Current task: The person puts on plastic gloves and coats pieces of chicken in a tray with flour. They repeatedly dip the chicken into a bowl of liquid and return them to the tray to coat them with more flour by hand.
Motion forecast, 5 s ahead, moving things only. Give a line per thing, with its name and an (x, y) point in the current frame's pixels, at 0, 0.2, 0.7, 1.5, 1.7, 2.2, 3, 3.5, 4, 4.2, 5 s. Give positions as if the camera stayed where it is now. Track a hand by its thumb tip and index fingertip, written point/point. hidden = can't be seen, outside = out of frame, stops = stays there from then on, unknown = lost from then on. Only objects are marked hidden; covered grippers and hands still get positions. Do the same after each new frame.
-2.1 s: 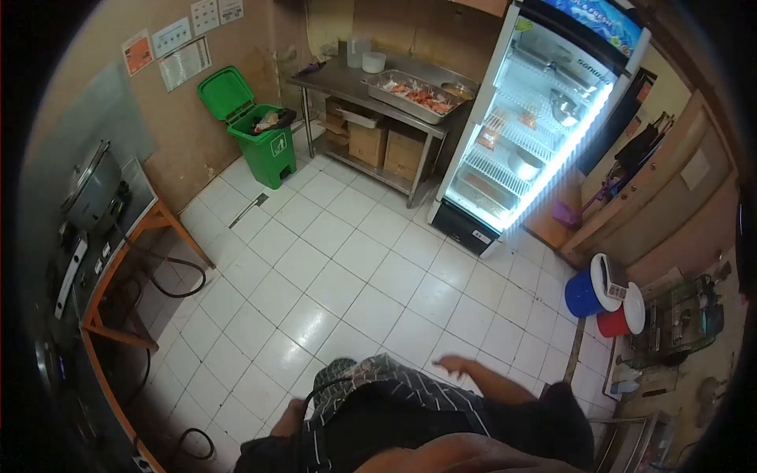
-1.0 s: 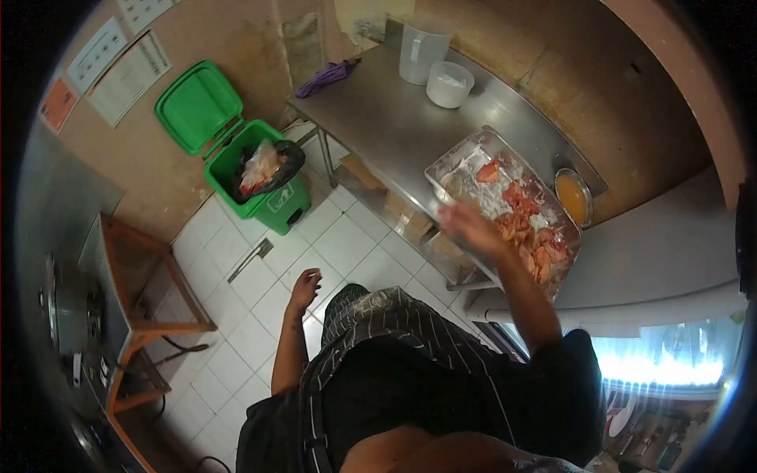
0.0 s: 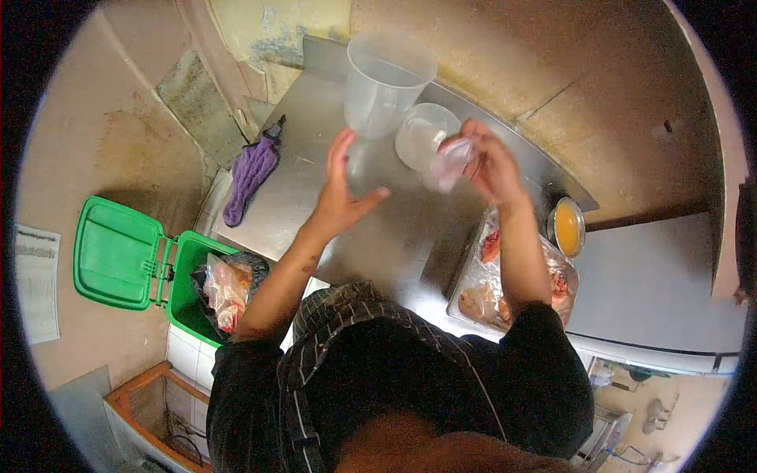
clear plastic glove: (450, 162) (416, 222) (368, 221) (333, 226) stops
left hand: (376, 181)/(355, 141) (400, 202)/(398, 180) (335, 216)/(335, 215) (299, 222)/(276, 204) (295, 219)/(281, 202) (305, 206)/(303, 192) (388, 228)/(402, 198) (454, 317)/(454, 313) (511, 370)/(514, 363) (510, 373)/(515, 360) (494, 368)/(491, 370)
right hand: (474, 131)/(464, 132) (440, 155)/(433, 157) (422, 137)/(429, 128) (424, 142)/(429, 136) (430, 147)/(435, 141) (482, 92)/(482, 93) (504, 210)/(497, 216) (539, 304)/(529, 302) (564, 356)/(556, 347) (566, 353)/(560, 344) (537, 365)/(534, 361)

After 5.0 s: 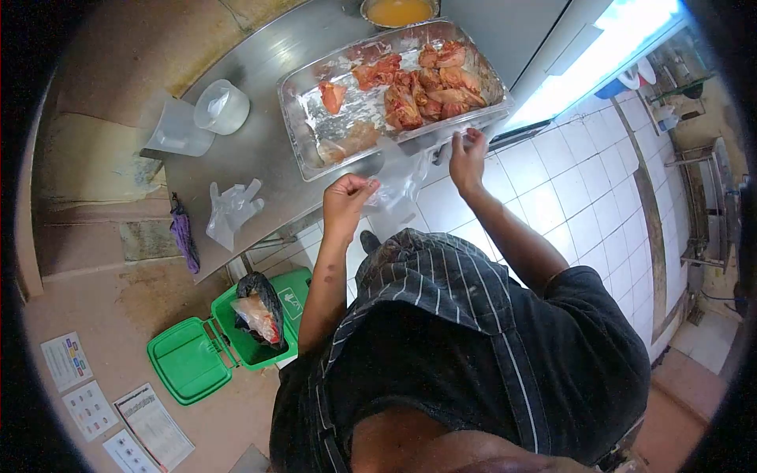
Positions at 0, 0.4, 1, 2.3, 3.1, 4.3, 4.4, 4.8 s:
left hand: (370, 184)/(370, 187) (378, 189)/(380, 194) (361, 193)/(356, 196) (430, 209)/(427, 202) (404, 223)/(397, 218) (330, 102)/(355, 91) (329, 103)/(356, 88) (325, 104)/(353, 81)
right hand: (456, 131)/(458, 132) (391, 190)/(390, 193) (375, 195)/(375, 182) (421, 133)/(386, 128) (357, 99)/(335, 81) (372, 121)/(363, 113) (380, 119)/(372, 111) (397, 119)/(389, 113)

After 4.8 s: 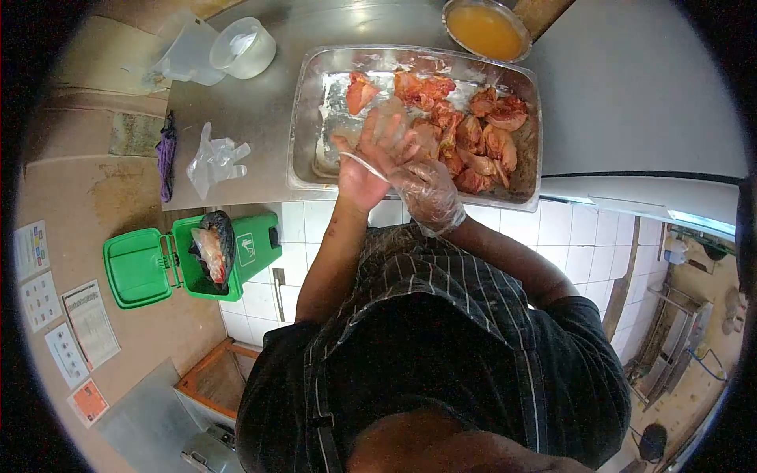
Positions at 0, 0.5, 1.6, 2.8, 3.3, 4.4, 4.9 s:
raw chicken piece: hidden hidden (434, 152) (389, 157) (353, 130) stops
pale pink chicken piece: hidden hidden hidden hidden (453, 131) (407, 123) (414, 124)
left hand: (333, 132)/(380, 111) (332, 136)/(387, 114) (342, 97)/(375, 80) (411, 132)/(407, 126) (465, 137)/(471, 115) (429, 122)/(419, 106) (464, 141)/(459, 119)
right hand: (403, 184)/(397, 176) (402, 195)/(393, 189) (392, 208)/(392, 199) (480, 175)/(492, 157) (462, 152)/(466, 137) (488, 153)/(495, 139) (492, 163)/(488, 140)

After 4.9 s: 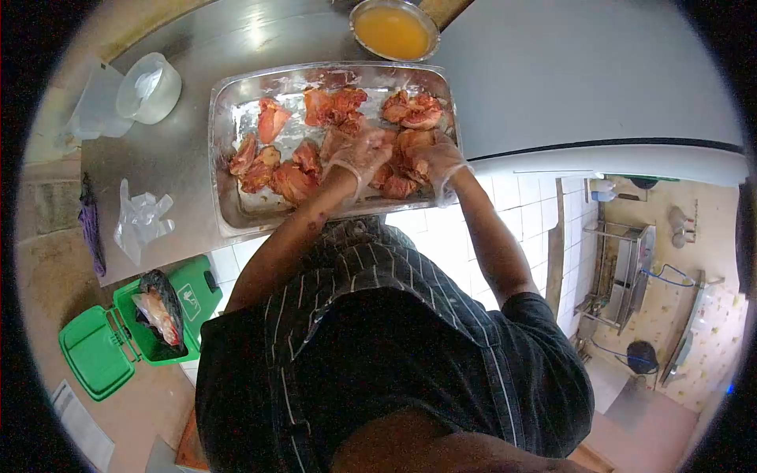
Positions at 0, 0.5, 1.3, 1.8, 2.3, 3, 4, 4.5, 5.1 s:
left hand: (386, 151)/(377, 129) (389, 156)/(384, 130) (389, 155)/(392, 143) (379, 172)/(377, 149) (377, 143)/(375, 126) (381, 112)/(370, 92) (378, 166)/(379, 153) (376, 159)/(381, 144) (367, 132)/(349, 112)
right hand: (415, 165)/(409, 144) (407, 158)/(409, 134) (387, 166)/(384, 146) (383, 160)/(389, 148) (388, 152)/(388, 139) (407, 135)/(404, 120) (383, 185)/(384, 171) (381, 175)/(387, 161) (399, 118)/(399, 102)

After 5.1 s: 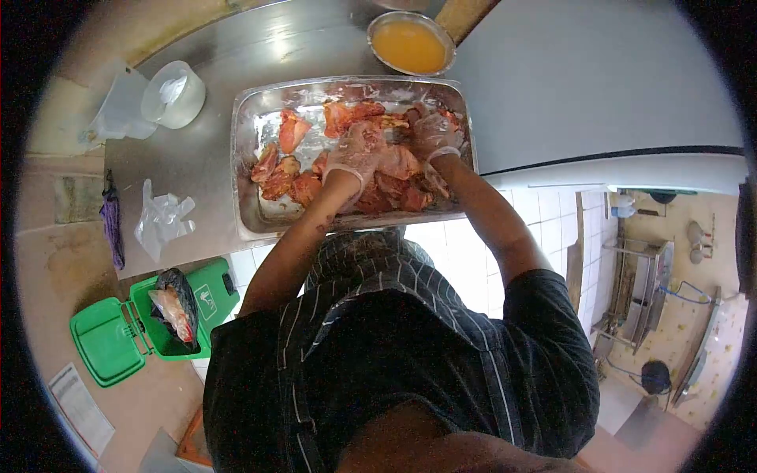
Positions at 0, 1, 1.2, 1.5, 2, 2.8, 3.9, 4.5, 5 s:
pink chicken piece: hidden hidden hidden hidden hidden hidden (415, 160) (415, 160) (397, 126)
left hand: (383, 145)/(366, 126) (380, 141)/(377, 133) (358, 127)/(361, 125) (358, 142)/(355, 129) (399, 178)/(401, 153) (408, 158)/(395, 134) (419, 164)/(414, 150) (412, 165)/(405, 144) (387, 118)/(370, 102)
right hand: (416, 131)/(417, 116) (436, 153)/(439, 135) (435, 131)/(434, 116) (392, 141)/(392, 125) (402, 186)/(404, 173) (419, 160)/(421, 149) (415, 168)/(408, 155) (424, 171)/(426, 158) (431, 186)/(427, 168)

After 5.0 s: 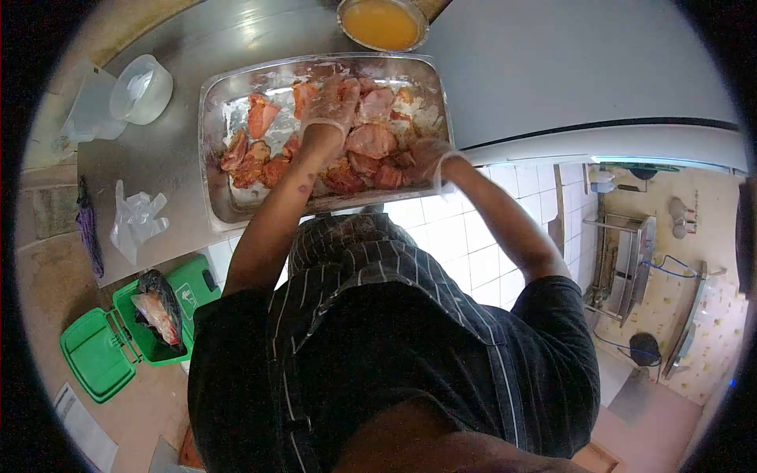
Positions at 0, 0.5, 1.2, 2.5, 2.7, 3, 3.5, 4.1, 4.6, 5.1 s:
left hand: (358, 94)/(339, 79) (392, 140)/(390, 125) (381, 153)/(376, 130) (398, 115)/(378, 91) (404, 117)/(390, 100) (370, 116)/(359, 106) (360, 155)/(359, 145) (388, 148)/(374, 126) (268, 110)/(264, 105) (317, 140)/(315, 127)
right hand: (406, 162)/(401, 144) (401, 151)/(390, 139) (384, 159)/(381, 138) (408, 135)/(413, 106) (416, 135)/(420, 108) (395, 176)/(396, 152) (400, 164)/(390, 150) (392, 167)/(388, 137) (390, 144)/(380, 117) (372, 155)/(376, 126)

